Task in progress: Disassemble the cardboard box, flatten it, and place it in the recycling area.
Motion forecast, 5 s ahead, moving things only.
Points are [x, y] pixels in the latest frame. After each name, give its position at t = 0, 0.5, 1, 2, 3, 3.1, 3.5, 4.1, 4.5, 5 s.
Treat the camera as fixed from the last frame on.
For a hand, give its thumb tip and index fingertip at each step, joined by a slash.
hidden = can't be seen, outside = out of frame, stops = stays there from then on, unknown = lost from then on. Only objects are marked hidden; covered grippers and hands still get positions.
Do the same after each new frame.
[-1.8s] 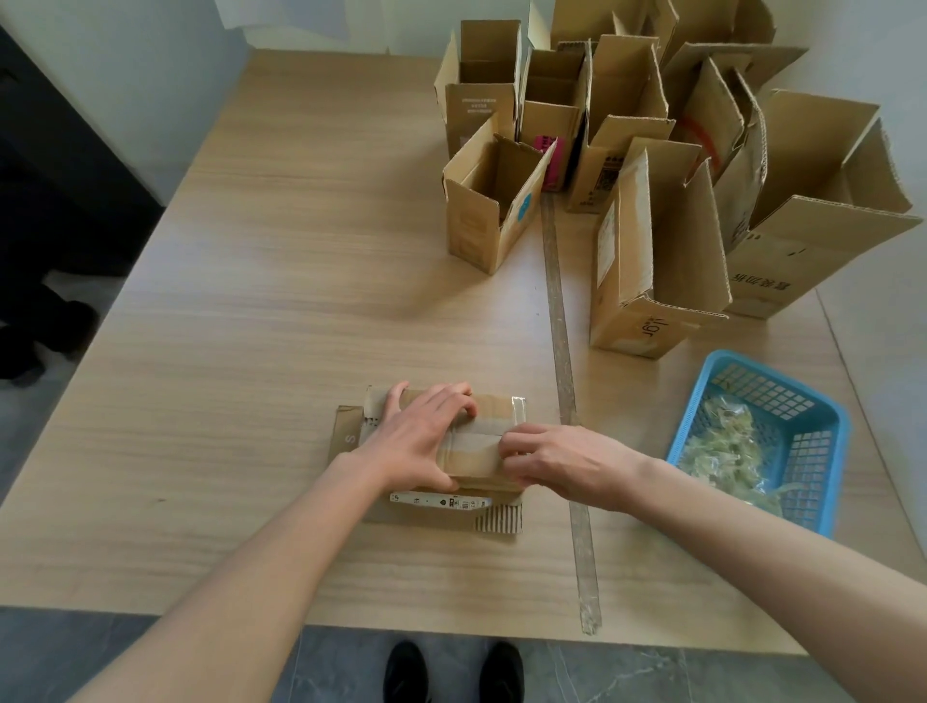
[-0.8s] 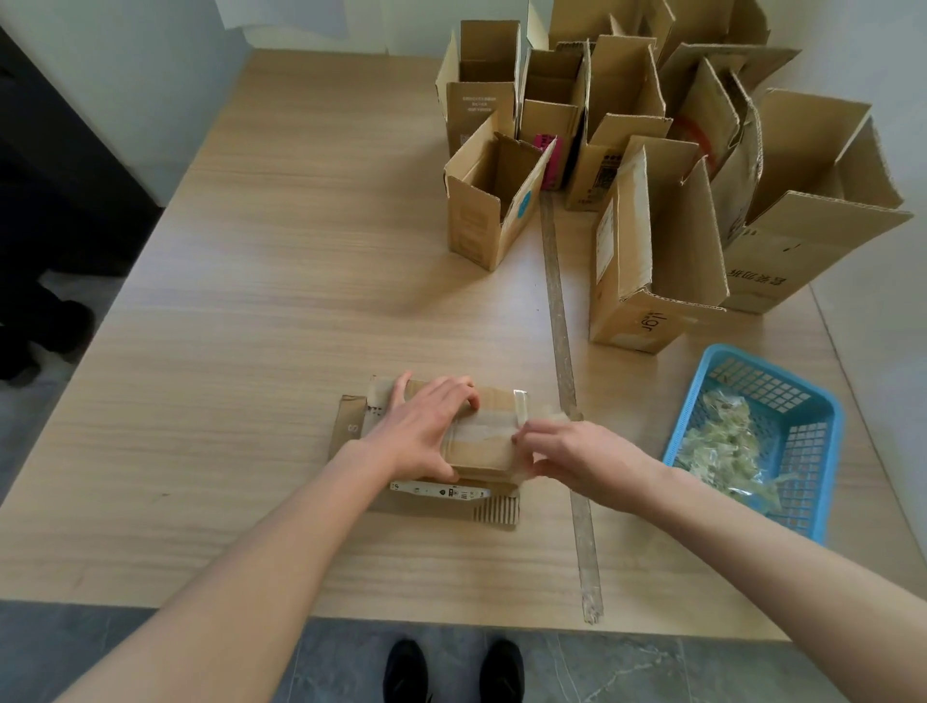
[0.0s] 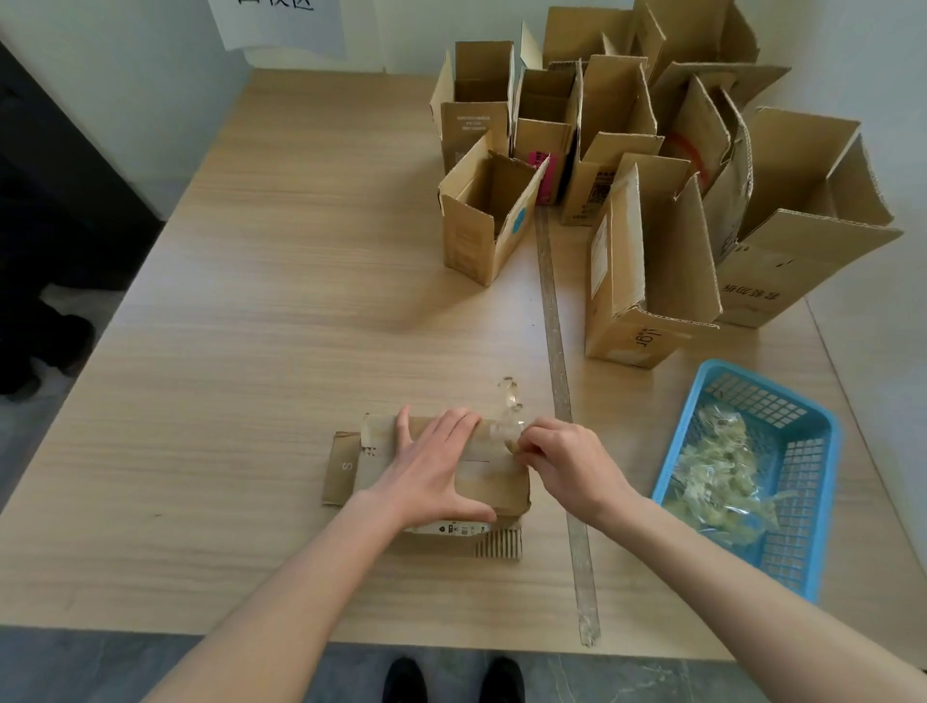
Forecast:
brown cardboard box with OSITREE print: [442, 475] [448, 483] [476, 475] [502, 477] [504, 478] [505, 467] [510, 369] [478, 424] [459, 468] [460, 465]
crumpled strip of clear tape: [508, 415] [553, 370] [636, 397] [731, 427] stops
left hand: [501, 513]/[479, 409] [489, 527]/[493, 421] [533, 514]/[516, 411] [565, 514]/[539, 406] [469, 471]/[459, 399] [468, 461]/[446, 378] [402, 354]/[401, 292] [365, 449]/[417, 434] [427, 486]/[428, 431] [452, 487]/[434, 427]
right hand: [524, 454]/[521, 455] [569, 372]/[558, 363] [673, 401]/[665, 397] [620, 483]/[614, 444] [529, 477]/[567, 394] [547, 463]/[574, 375] [611, 374]/[604, 312] [578, 406]/[565, 406] [540, 483]/[545, 432] [479, 477]/[495, 428]

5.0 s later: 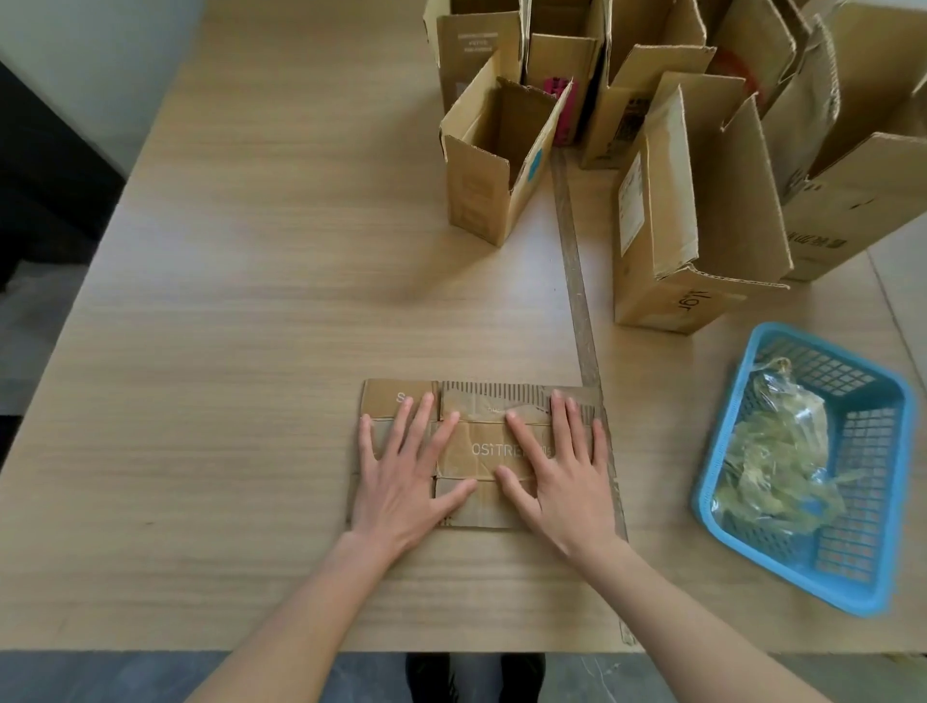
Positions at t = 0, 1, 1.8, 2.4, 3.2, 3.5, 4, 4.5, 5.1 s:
brown cardboard box with OSITREE print: [481, 454] [483, 454] [142, 250] outside outside outside [263, 16] [266, 18] [271, 24]
left hand: [473, 478]/[449, 411] [460, 472]/[410, 404] [66, 292]/outside outside outside outside [240, 13]/outside [259, 18]/outside [257, 20]/[265, 4]
right hand: [502, 466]/[518, 410] [520, 478]/[558, 417] [196, 266]/[218, 140] outside outside outside outside outside [283, 7]/outside

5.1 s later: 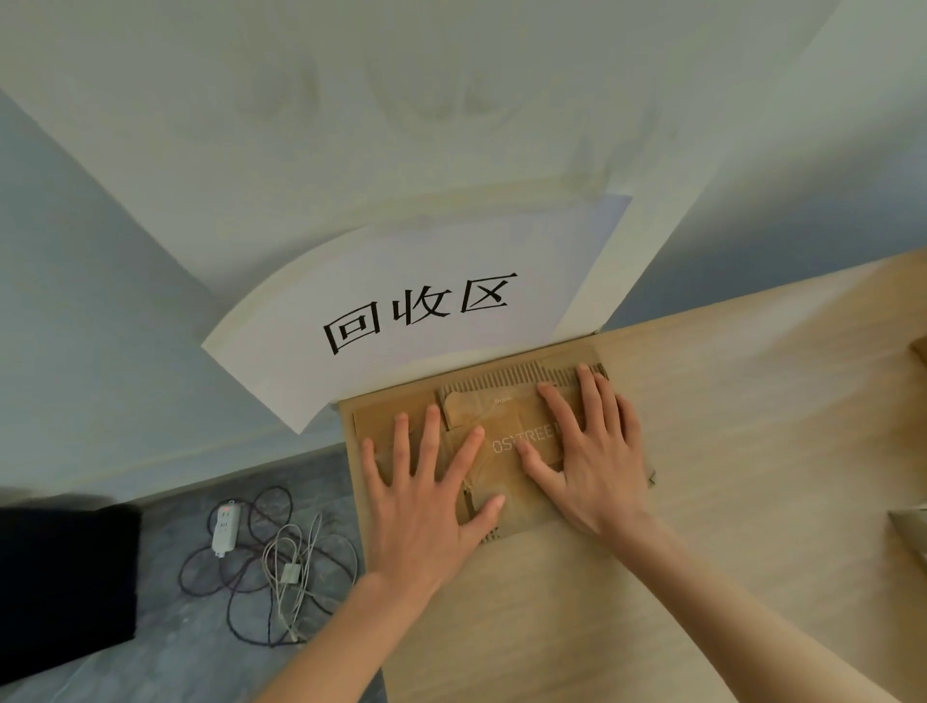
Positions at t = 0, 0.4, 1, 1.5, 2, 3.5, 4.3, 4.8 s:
left hand: [499, 491]/[472, 424] [498, 493]/[470, 424] [526, 521]/[492, 432] unknown
right hand: [524, 437]/[550, 384] [524, 440]/[550, 385] [550, 495]/[588, 408] unknown

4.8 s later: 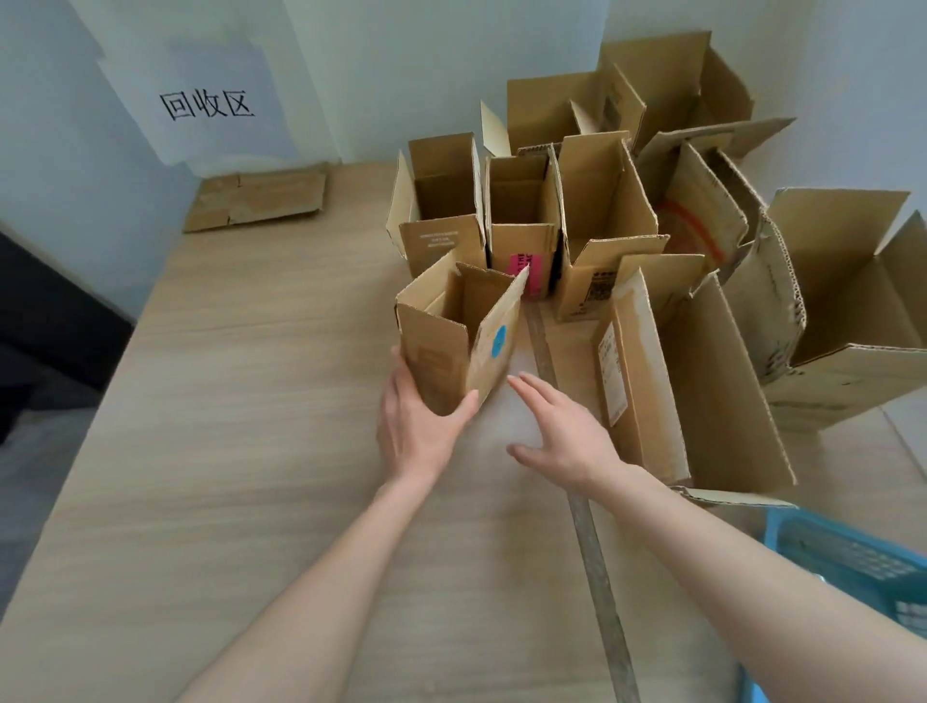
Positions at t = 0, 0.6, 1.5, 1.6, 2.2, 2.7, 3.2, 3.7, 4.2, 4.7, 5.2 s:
small cardboard box with blue sticker: [461, 330] [416, 395] [440, 695] [451, 696] [456, 686] [431, 701] outside [456, 699] [434, 691] stops
left hand: [474, 391]/[392, 348] [334, 412]/[327, 426] outside/[396, 650] outside/[397, 641] outside/[422, 603] outside/[403, 621] outside/[413, 683] outside/[435, 620] outside/[465, 616] stops
right hand: [506, 445]/[510, 371] [432, 497]/[418, 414] outside/[444, 634] outside/[465, 643] outside/[466, 610] outside/[460, 627] outside outside/[485, 673] outside outside outside

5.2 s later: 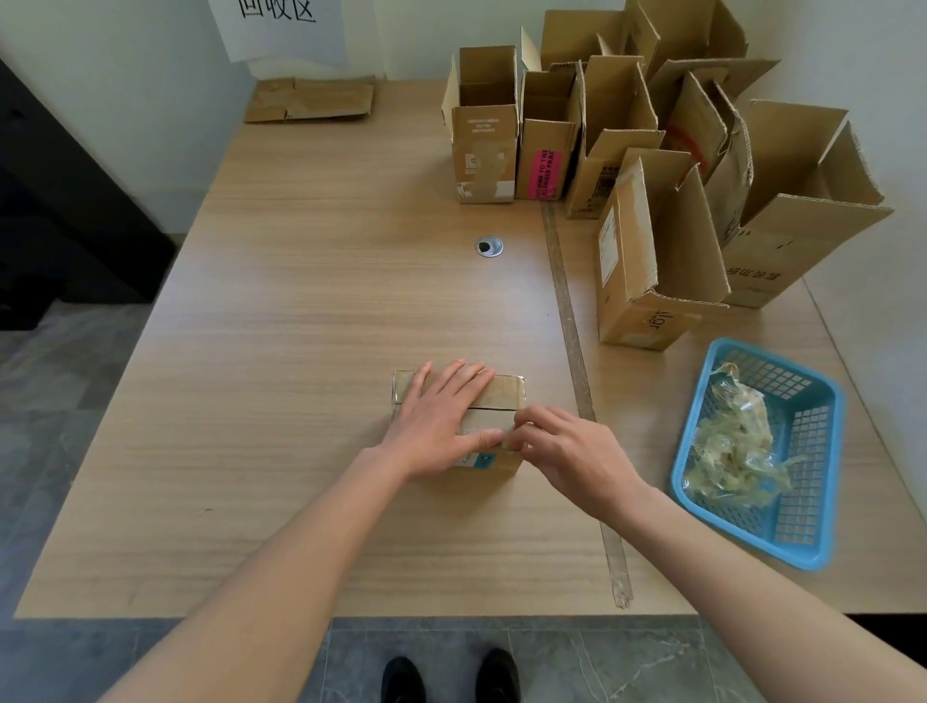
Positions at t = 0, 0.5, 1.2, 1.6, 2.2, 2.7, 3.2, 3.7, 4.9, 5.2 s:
small cardboard box with blue sticker: [461, 417] [460, 418] [460, 432] stops
left hand: [502, 428]/[489, 365] [503, 430]/[490, 365] [493, 462]/[500, 391] [495, 461]/[500, 389] [506, 431]/[493, 402] stops
right hand: [520, 448]/[517, 446] [521, 455]/[529, 451] [534, 404]/[532, 406] [530, 422]/[530, 409] [525, 427]/[529, 425] [528, 430]/[530, 426] [531, 430]/[533, 435] [540, 424]/[534, 423] [521, 439]/[529, 424] [525, 431]/[535, 434]

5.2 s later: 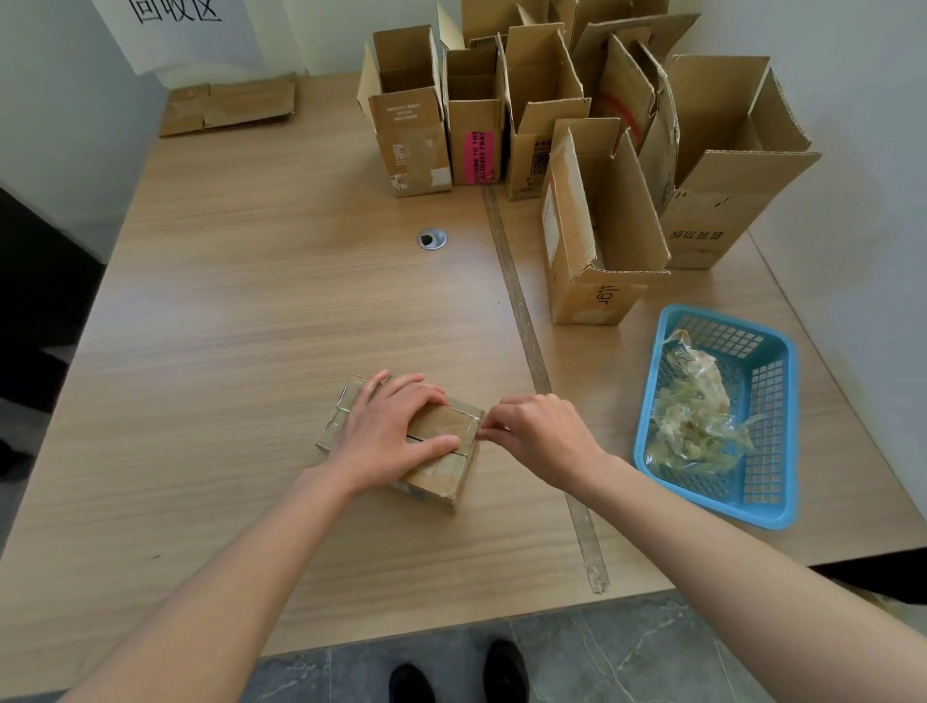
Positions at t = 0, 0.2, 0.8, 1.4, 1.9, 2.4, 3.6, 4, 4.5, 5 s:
small cardboard box with blue sticker: [404, 441] [404, 441] [403, 443] [403, 442] [402, 442] [402, 427] [396, 421] [395, 421] [418, 417] [438, 431]
left hand: [458, 437]/[446, 406] [457, 438]/[445, 407] [458, 439]/[446, 408] [459, 440]/[446, 407] [460, 443]/[448, 406] [448, 433]/[435, 392] [432, 474]/[437, 410] [437, 472]/[439, 409] [498, 460]/[467, 380] [494, 456]/[462, 378]
right hand: [476, 429]/[489, 430] [478, 431]/[488, 432] [485, 429]/[485, 432] [486, 428]/[486, 437] [482, 432]/[494, 436] [480, 437]/[477, 409] [478, 444]/[479, 438] [465, 440]/[469, 441] [507, 411]/[507, 409] [492, 415]/[487, 398]

